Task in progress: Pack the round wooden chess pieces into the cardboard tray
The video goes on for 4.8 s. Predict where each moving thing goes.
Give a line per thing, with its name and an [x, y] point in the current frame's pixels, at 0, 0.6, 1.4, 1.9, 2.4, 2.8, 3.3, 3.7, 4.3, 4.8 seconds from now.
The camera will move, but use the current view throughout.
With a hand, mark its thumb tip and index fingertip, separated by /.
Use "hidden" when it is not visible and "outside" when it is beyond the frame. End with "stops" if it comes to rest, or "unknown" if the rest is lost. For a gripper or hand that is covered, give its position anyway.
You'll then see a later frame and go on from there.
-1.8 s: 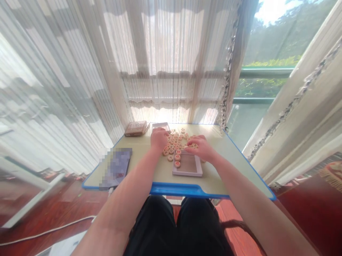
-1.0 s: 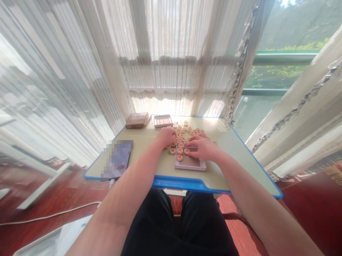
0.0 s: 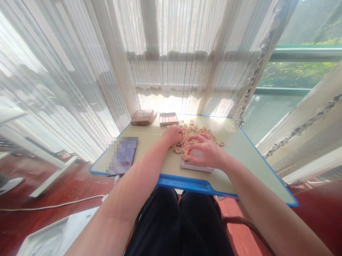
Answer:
shallow cardboard tray: [197, 161] [197, 161] [197, 161] [197, 161] [197, 161] [197, 161] [197, 161] [197, 161] [199, 155] [199, 153]
left hand: [179, 133]/[182, 137] [179, 133]/[182, 137] [179, 133]/[181, 137] [173, 128]/[177, 125] [173, 125]/[175, 126] [171, 130]/[174, 127] [181, 131]/[179, 134] [180, 130]/[180, 131] [177, 133]/[182, 132] [180, 131]/[182, 132]
right hand: [191, 157]/[189, 154] [187, 159]/[186, 154] [185, 159]/[185, 156] [202, 136]/[202, 136] [207, 133]/[210, 134] [206, 135]/[209, 135] [207, 136]/[211, 135] [202, 139]/[202, 135] [201, 141]/[198, 141] [202, 140]/[200, 140]

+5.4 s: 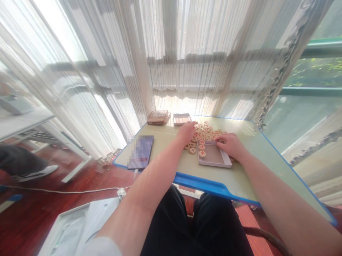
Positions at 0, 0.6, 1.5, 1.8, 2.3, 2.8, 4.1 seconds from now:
round wooden chess piece: hidden hidden [195, 128] [204, 131] [208, 134] [210, 137] [207, 140]
left hand: [192, 130]/[197, 124] [194, 135]/[198, 132] [196, 130]/[194, 130] [207, 133]/[206, 131] [210, 134]/[211, 131] [213, 135]/[216, 135] [211, 127]/[216, 142]
right hand: [218, 143]/[215, 143] [219, 143]/[216, 143] [218, 142]/[214, 142] [218, 141]/[213, 140] [212, 137]/[209, 133] [211, 138]/[209, 134] [209, 142]/[208, 138]

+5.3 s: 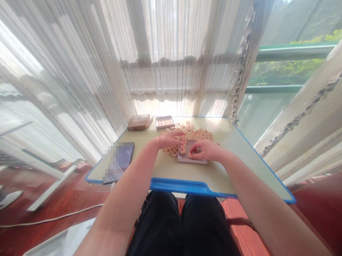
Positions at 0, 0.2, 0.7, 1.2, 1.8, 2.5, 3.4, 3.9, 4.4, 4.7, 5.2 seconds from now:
round wooden chess piece: [190, 154] [189, 155] [186, 156] [184, 156] stops
left hand: [183, 143]/[185, 134] [180, 136]/[182, 132] [182, 136]/[180, 138] stops
right hand: [191, 156]/[192, 156] [189, 157]/[189, 156] [189, 157]/[190, 157] [186, 157]/[190, 156] [191, 147]/[190, 148] [217, 137]/[218, 130] [202, 137]/[198, 136] [204, 137]/[199, 137] [203, 135]/[200, 139] [206, 134]/[203, 132] [207, 134]/[205, 132]

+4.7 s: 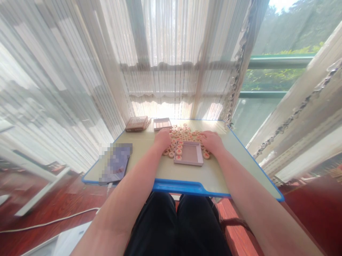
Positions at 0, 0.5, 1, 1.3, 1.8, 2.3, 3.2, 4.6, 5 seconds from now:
round wooden chess piece: hidden hidden hidden hidden hidden hidden [171, 133] [181, 135] [187, 138]
left hand: [169, 136]/[171, 133] [170, 138]/[172, 138] [163, 140]/[164, 135] [159, 133]/[162, 130] unknown
right hand: [202, 137]/[200, 135] [203, 137]/[201, 135] [206, 137]/[202, 137] [206, 138]/[202, 137] [211, 139]/[208, 138] [210, 139]/[208, 139] [209, 139]/[208, 139] [193, 141]/[191, 137] [190, 141]/[189, 137]

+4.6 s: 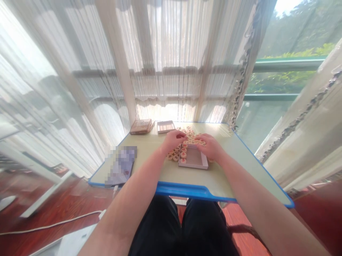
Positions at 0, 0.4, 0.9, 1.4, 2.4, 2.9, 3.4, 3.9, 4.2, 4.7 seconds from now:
round wooden chess piece: [185, 138] [192, 141] [193, 142] [194, 147] [185, 157] [184, 158] stops
left hand: [188, 138]/[186, 137] [193, 141]/[191, 139] [194, 143]/[193, 138] [181, 131]/[181, 134] [174, 130]/[175, 134] [177, 132]/[177, 135] [178, 132]/[178, 136] [179, 133]/[179, 137] [180, 134]/[180, 137] [181, 134]/[180, 139]
right hand: [197, 144]/[195, 140] [194, 144]/[194, 139] [194, 144]/[193, 140] [193, 150]/[193, 148] [187, 160]/[187, 157] [185, 160]/[186, 158] [185, 160]/[184, 160] [191, 160]/[187, 164] [193, 156]/[189, 159] [193, 155]/[187, 154]

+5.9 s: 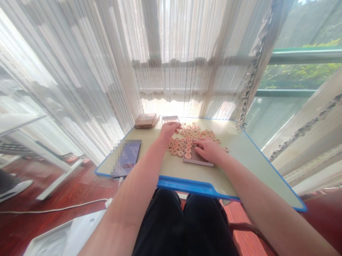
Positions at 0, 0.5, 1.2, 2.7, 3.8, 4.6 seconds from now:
round wooden chess piece: hidden [170, 137] [190, 132] [217, 133] hidden hidden
left hand: [180, 124]/[181, 126] [170, 137]/[170, 137] [192, 135]/[190, 129] [178, 119]/[178, 123] [162, 113]/[171, 123] [172, 138]/[172, 139]
right hand: [196, 147]/[192, 143] [204, 139]/[199, 138] [199, 140]/[197, 135] [217, 132]/[218, 132] [217, 134]/[226, 131] [213, 135]/[219, 138]

